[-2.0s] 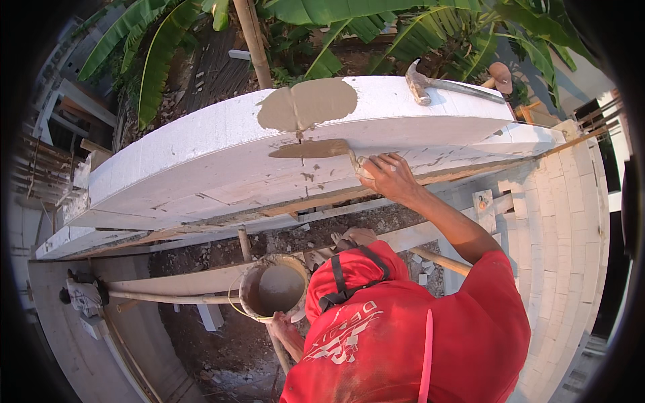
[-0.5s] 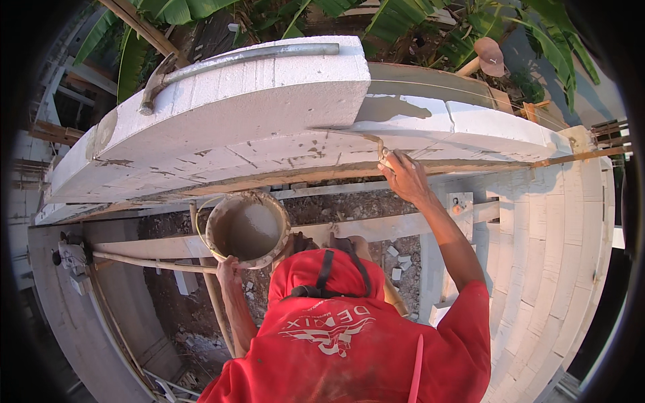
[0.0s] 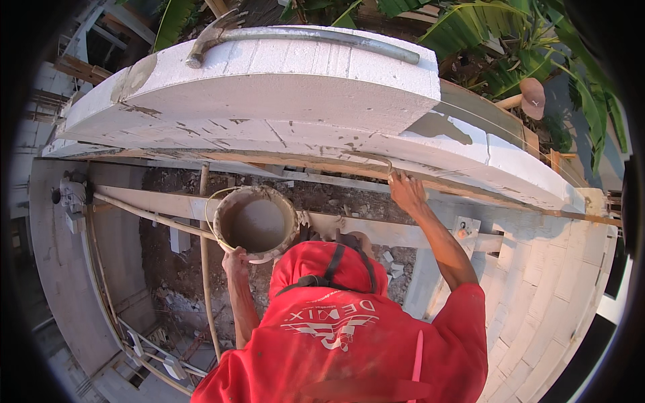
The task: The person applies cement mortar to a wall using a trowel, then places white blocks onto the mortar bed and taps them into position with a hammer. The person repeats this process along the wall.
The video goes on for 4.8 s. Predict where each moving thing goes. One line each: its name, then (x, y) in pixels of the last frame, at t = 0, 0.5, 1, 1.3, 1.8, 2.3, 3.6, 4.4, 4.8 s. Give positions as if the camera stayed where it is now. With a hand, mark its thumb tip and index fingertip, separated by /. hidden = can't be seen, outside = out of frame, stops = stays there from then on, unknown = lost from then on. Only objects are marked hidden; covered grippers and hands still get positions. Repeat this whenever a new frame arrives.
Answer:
trowel with wooden handle: (375, 157) (329, 151) (256, 124) (257, 140) (311, 163) (363, 184) (387, 225) (456, 187) (479, 135)
mortar bucket with yellow handle: (255, 224) (246, 237) (243, 246) (241, 247) (257, 228) (312, 209) (375, 204) (399, 206) (405, 208)
left hand: (241, 248)/(236, 244) (239, 263)/(234, 261) (242, 269)/(239, 268) (247, 267)/(246, 267) (264, 238)/(264, 241) (312, 239)/(305, 234) (366, 232)/(361, 228) (389, 243)/(384, 234) (395, 241)/(390, 234)
right hand: (389, 184)/(394, 172) (345, 173)/(349, 165) (265, 156)/(272, 148) (270, 153)/(274, 146) (333, 173)/(335, 162) (385, 203)/(387, 192) (407, 217)/(406, 211) (485, 189)/(483, 198) (503, 162)/(502, 153)

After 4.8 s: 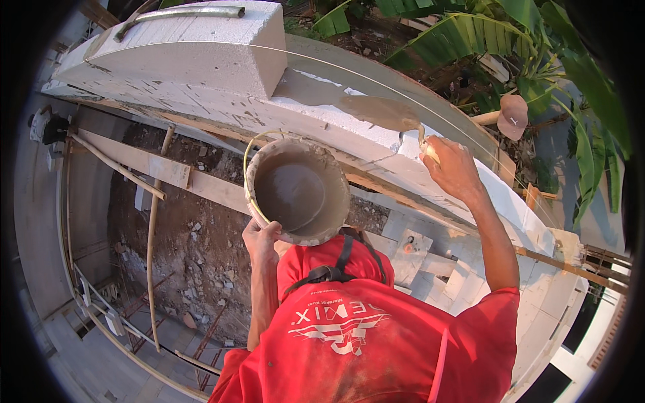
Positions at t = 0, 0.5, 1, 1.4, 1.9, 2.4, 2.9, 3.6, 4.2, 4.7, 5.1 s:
trowel with wooden handle: (397, 117) (437, 145) (330, 202) (342, 228) (417, 201) (469, 164) (460, 163) (347, 220) (404, 233) (505, 197) (470, 159)
mortar bucket with yellow handle: (297, 191) (299, 195) (318, 198) (327, 203) (330, 203) (318, 206) (318, 206) (338, 208) (361, 219) (368, 226) (363, 229)
left hand: (276, 225)/(273, 216) (279, 227)/(276, 220) (295, 229)/(292, 222) (304, 234)/(300, 226) (303, 234)/(300, 224) (293, 237)/(289, 224) (296, 236)/(292, 229) (316, 233)/(314, 225) (337, 251)/(334, 242) (346, 256)/(340, 246) (344, 260)/(338, 251)
right hand: (427, 156)/(431, 146) (449, 187)/(455, 177) (352, 219)/(355, 212) (368, 233)/(371, 236) (454, 219)/(446, 225) (484, 198)/(488, 187) (471, 197)/(477, 187) (369, 231)/(370, 221) (434, 243)/(432, 247) (520, 225)/(516, 221) (482, 193)/(487, 181)

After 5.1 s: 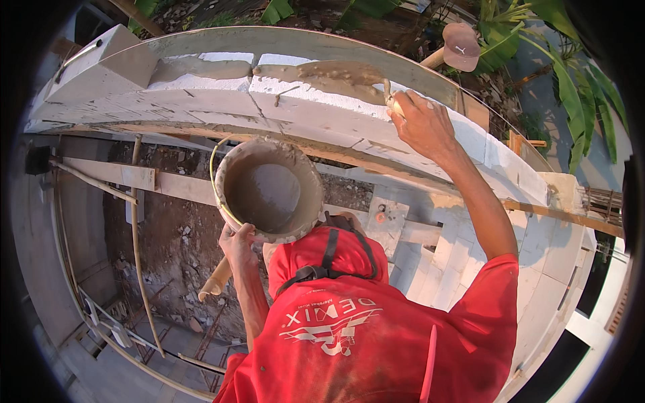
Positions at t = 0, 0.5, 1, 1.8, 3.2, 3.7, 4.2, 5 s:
trowel with wooden handle: (363, 78) (432, 106) (308, 180) (390, 179) (487, 139) (413, 142) (349, 126) (327, 117)
mortar bucket with yellow handle: (268, 189) (262, 195) (282, 182) (301, 177) (289, 185) (288, 188) (256, 192) (215, 192)
left hand: (249, 225)/(243, 216) (250, 228)/(244, 221) (263, 216)/(259, 209) (272, 211)/(268, 201) (265, 218)/(261, 208) (267, 222)/(262, 214) (239, 226)/(234, 220) (197, 223)/(192, 213)
right hand: (396, 114)/(400, 100) (447, 144)/(453, 132) (335, 195)/(331, 184) (440, 193)/(432, 201) (489, 177)/(498, 171) (443, 171)/(422, 176) (362, 140)/(341, 151) (318, 138)/(334, 149)

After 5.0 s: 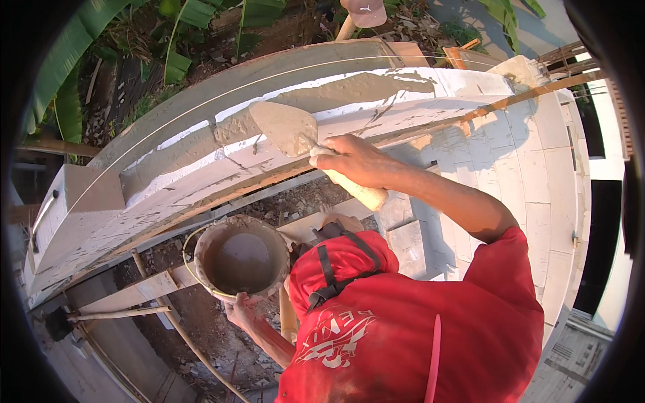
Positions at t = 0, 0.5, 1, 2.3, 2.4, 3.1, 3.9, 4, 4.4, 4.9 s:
trowel with wooden handle: (298, 138) (441, 125) (335, 199) (176, 170) (171, 162) (129, 193) (231, 259) stops
mortar bucket with yellow handle: (241, 259) (259, 242) (280, 231) (229, 281) (229, 282) (226, 297) (234, 265) (236, 261) (241, 255) (252, 256)
left hand: (243, 294)/(232, 288) (258, 280)/(244, 274) (285, 272)/(272, 264) (241, 313)/(233, 313) (240, 314)/(233, 314) (240, 325)/(232, 324) (253, 281)/(250, 282) (253, 274)/(251, 276) (260, 259)/(258, 263) (282, 239)/(283, 241)
right hand: (312, 162)/(327, 162) (462, 146)/(451, 151) (379, 199)/(371, 186) (176, 233)/(172, 221) (160, 232)/(159, 217) (116, 275)/(120, 247) (285, 210)/(284, 202) (314, 197)/(314, 192) (376, 190)/(380, 188) (379, 205)/(383, 205)

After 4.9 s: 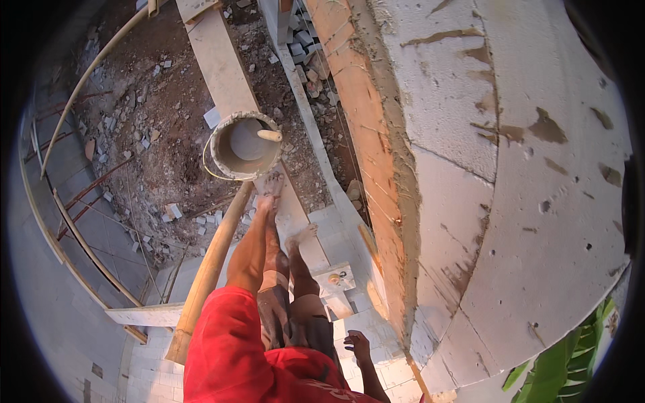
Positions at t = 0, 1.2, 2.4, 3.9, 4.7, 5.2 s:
white concrete block: (222, 305) (222, 305) (222, 305) (245, 313) (285, 356) (358, 396)
left hand: (278, 194)/(274, 192) (382, 275)/(378, 259) (276, 329)/(277, 322) (278, 318)/(279, 311) (307, 369)/(317, 367) outside
right hand: (351, 336)/(348, 333) (285, 351)/(286, 345) (213, 316)/(209, 310) (242, 314)/(233, 320) (262, 365)/(269, 370) outside

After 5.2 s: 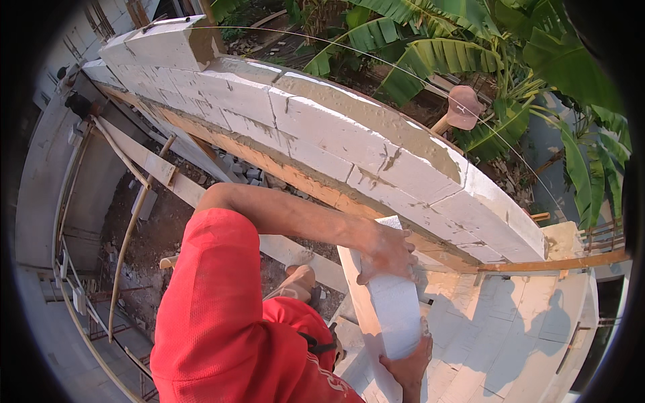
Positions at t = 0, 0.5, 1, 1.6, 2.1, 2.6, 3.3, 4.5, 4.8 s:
white concrete block: (386, 305) (410, 172) (429, 10) (296, 56) (275, 61) (269, 62) (264, 59) (301, 87) (302, 89)
left hand: (356, 278)/(412, 282) (302, 100)/(424, 79) outside (227, 29)/(270, 4) (218, 39)/(254, 17) (211, 39)/(241, 15) (196, 50)/(221, 18) (176, 49)/(202, 22) (175, 50)/(201, 20)
right hand: (381, 359)/(422, 326) (478, 300)/(516, 197) (501, 25)/outside (316, 35)/(320, 17) (291, 46)/(296, 24) (288, 50)/(288, 24) (278, 46)/(279, 17) (371, 161)/(372, 174) (369, 161)/(371, 173)

